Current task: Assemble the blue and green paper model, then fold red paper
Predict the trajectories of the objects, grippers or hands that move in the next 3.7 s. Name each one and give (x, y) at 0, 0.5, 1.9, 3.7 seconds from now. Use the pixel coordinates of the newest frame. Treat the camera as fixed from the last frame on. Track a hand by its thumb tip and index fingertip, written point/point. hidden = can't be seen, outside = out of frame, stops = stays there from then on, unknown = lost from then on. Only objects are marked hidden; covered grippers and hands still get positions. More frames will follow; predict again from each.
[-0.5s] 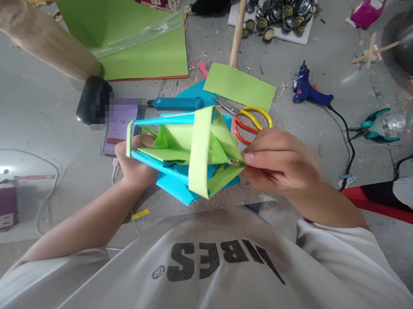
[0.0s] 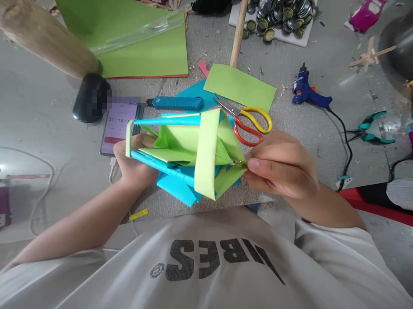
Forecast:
blue and green paper model: (190, 154) (190, 155) (190, 140) (188, 141)
right hand: (237, 171)/(241, 171) (242, 169)/(244, 177) (240, 159)/(241, 156) unknown

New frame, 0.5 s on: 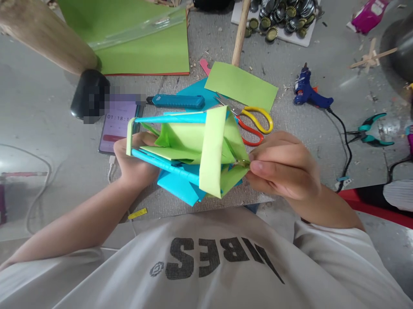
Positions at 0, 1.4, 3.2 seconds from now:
blue and green paper model: (191, 154) (192, 138) (189, 140)
right hand: (244, 169)/(246, 177) (242, 159)/(243, 156) unknown

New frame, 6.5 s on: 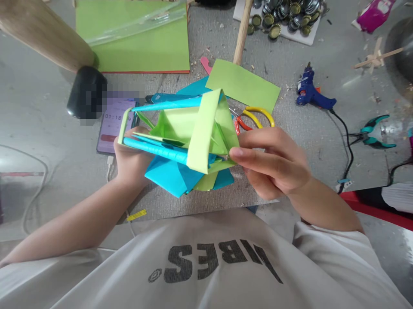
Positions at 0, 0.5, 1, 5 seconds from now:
blue and green paper model: (183, 143) (183, 145) (182, 141) (190, 159)
left hand: (164, 141)/(145, 142) (163, 141)/(141, 144) (157, 140)/(137, 140) unknown
right hand: (246, 168)/(219, 164) (251, 164)/(227, 164) (261, 185)/(233, 150) (231, 182)/(224, 176)

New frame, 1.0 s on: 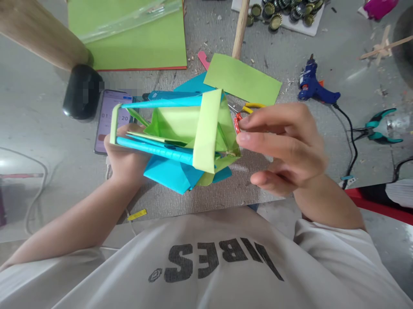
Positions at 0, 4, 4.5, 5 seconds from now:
blue and green paper model: (181, 140) (186, 159) (184, 171) (198, 131)
right hand: (261, 185)/(231, 149) (230, 183)/(223, 176) (224, 190)/(209, 180) (235, 160)/(235, 151)

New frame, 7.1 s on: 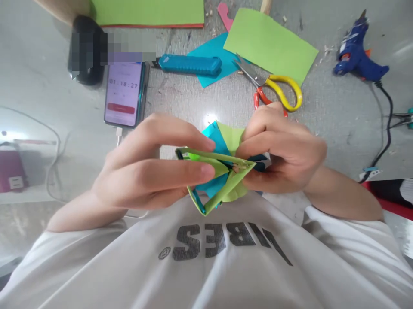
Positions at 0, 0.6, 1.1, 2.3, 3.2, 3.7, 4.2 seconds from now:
blue and green paper model: (221, 169) (218, 186) (237, 193) (236, 200) stops
left hand: (218, 192)/(191, 182) (212, 182)/(216, 179) unknown
right hand: (231, 169)/(231, 162) (229, 182)/(228, 173) (246, 183)/(239, 172) (236, 168)/(238, 167) (233, 175)/(247, 163) (236, 174)/(225, 167) unknown

